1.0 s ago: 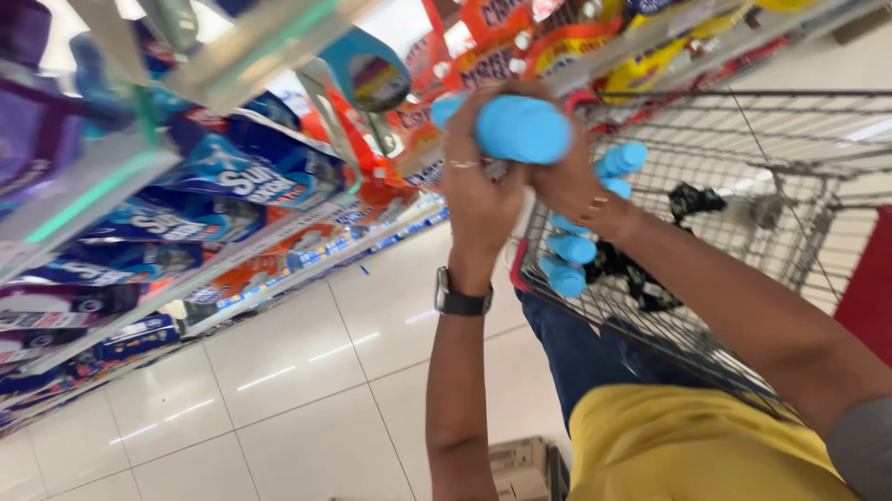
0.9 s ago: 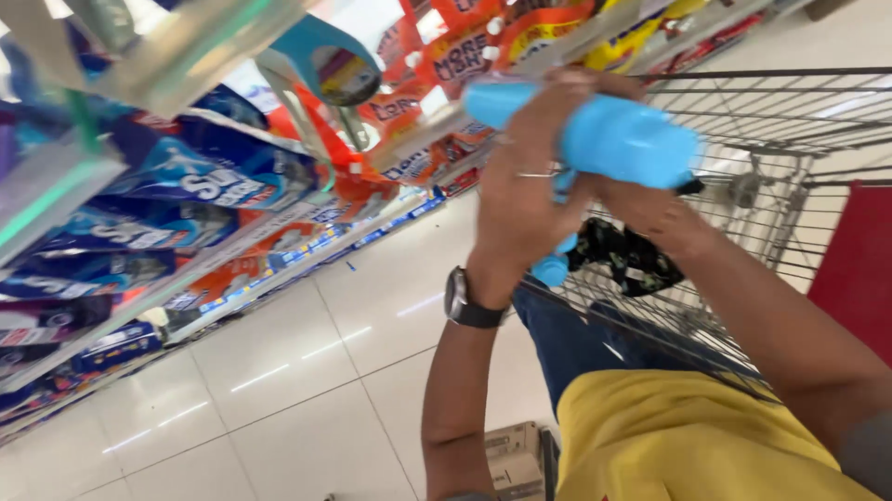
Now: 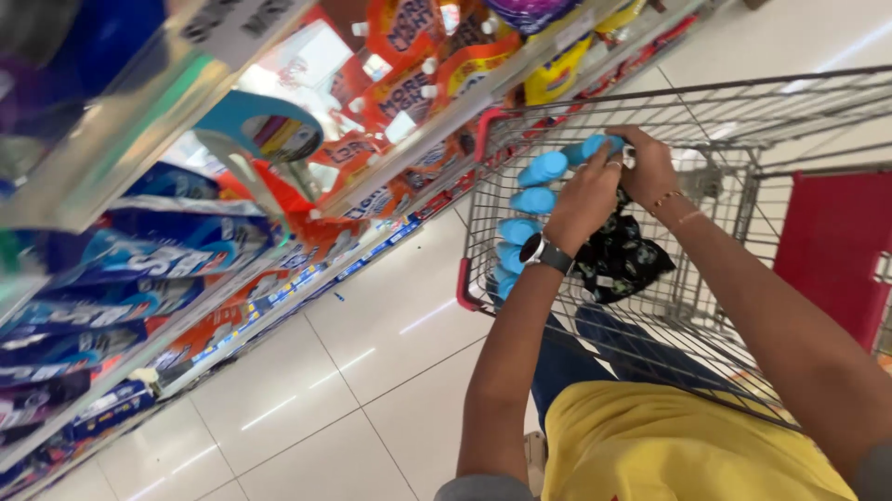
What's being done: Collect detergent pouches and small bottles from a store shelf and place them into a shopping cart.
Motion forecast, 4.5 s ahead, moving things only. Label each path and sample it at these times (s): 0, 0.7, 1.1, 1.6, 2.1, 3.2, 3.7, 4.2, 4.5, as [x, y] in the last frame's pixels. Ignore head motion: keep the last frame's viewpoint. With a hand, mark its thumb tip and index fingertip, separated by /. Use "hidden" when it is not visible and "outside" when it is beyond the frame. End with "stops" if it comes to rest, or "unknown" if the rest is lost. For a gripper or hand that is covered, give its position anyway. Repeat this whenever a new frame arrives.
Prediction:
light blue detergent bottle: [265, 128] [272, 126] [478, 188] [631, 206] [593, 187] [606, 182] stops
black patterned cloth: [617, 257] [617, 257] [617, 257] [617, 257] [632, 250] [526, 25] [450, 40] [400, 83] outside
left hand: [611, 178]/[614, 147] [252, 105]/[235, 97] [459, 207]/[424, 157] [638, 218]/[634, 181] [605, 217]/[577, 180] [383, 120]/[332, 103] [378, 115]/[314, 91] [373, 102]/[301, 79] [373, 101]/[305, 75]
right hand: [612, 154]/[610, 128] [300, 158]/[271, 94] [460, 195]/[452, 148] [624, 216]/[625, 191] [600, 292]/[615, 266] [485, 48]/[471, 7] [427, 9]/outside [352, 92]/[323, 36] outside

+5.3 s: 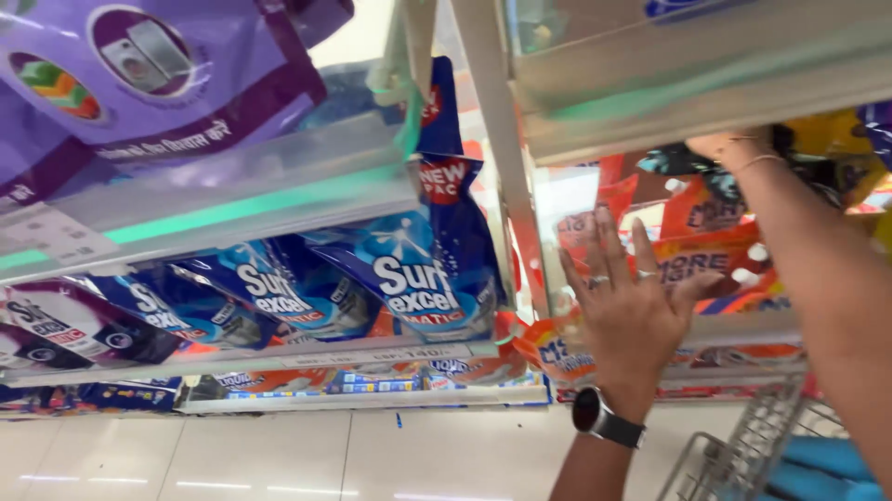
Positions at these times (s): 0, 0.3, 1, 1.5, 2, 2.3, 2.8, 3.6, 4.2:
black patterned cloth: [746, 164] [603, 176] outside [647, 375] outside [625, 449] outside outside outside
left hand: [716, 276]/[631, 223] [705, 279]/[629, 221] [637, 395]/[592, 332] [602, 421]/[573, 331] [611, 415]/[580, 344] [614, 455]/[552, 383] outside outside outside
right hand: [670, 116]/[682, 95] [552, 145]/[545, 119] [823, 310]/[805, 242] [600, 342]/[583, 300] [771, 362]/[760, 313] [594, 427]/[558, 381] outside outside outside

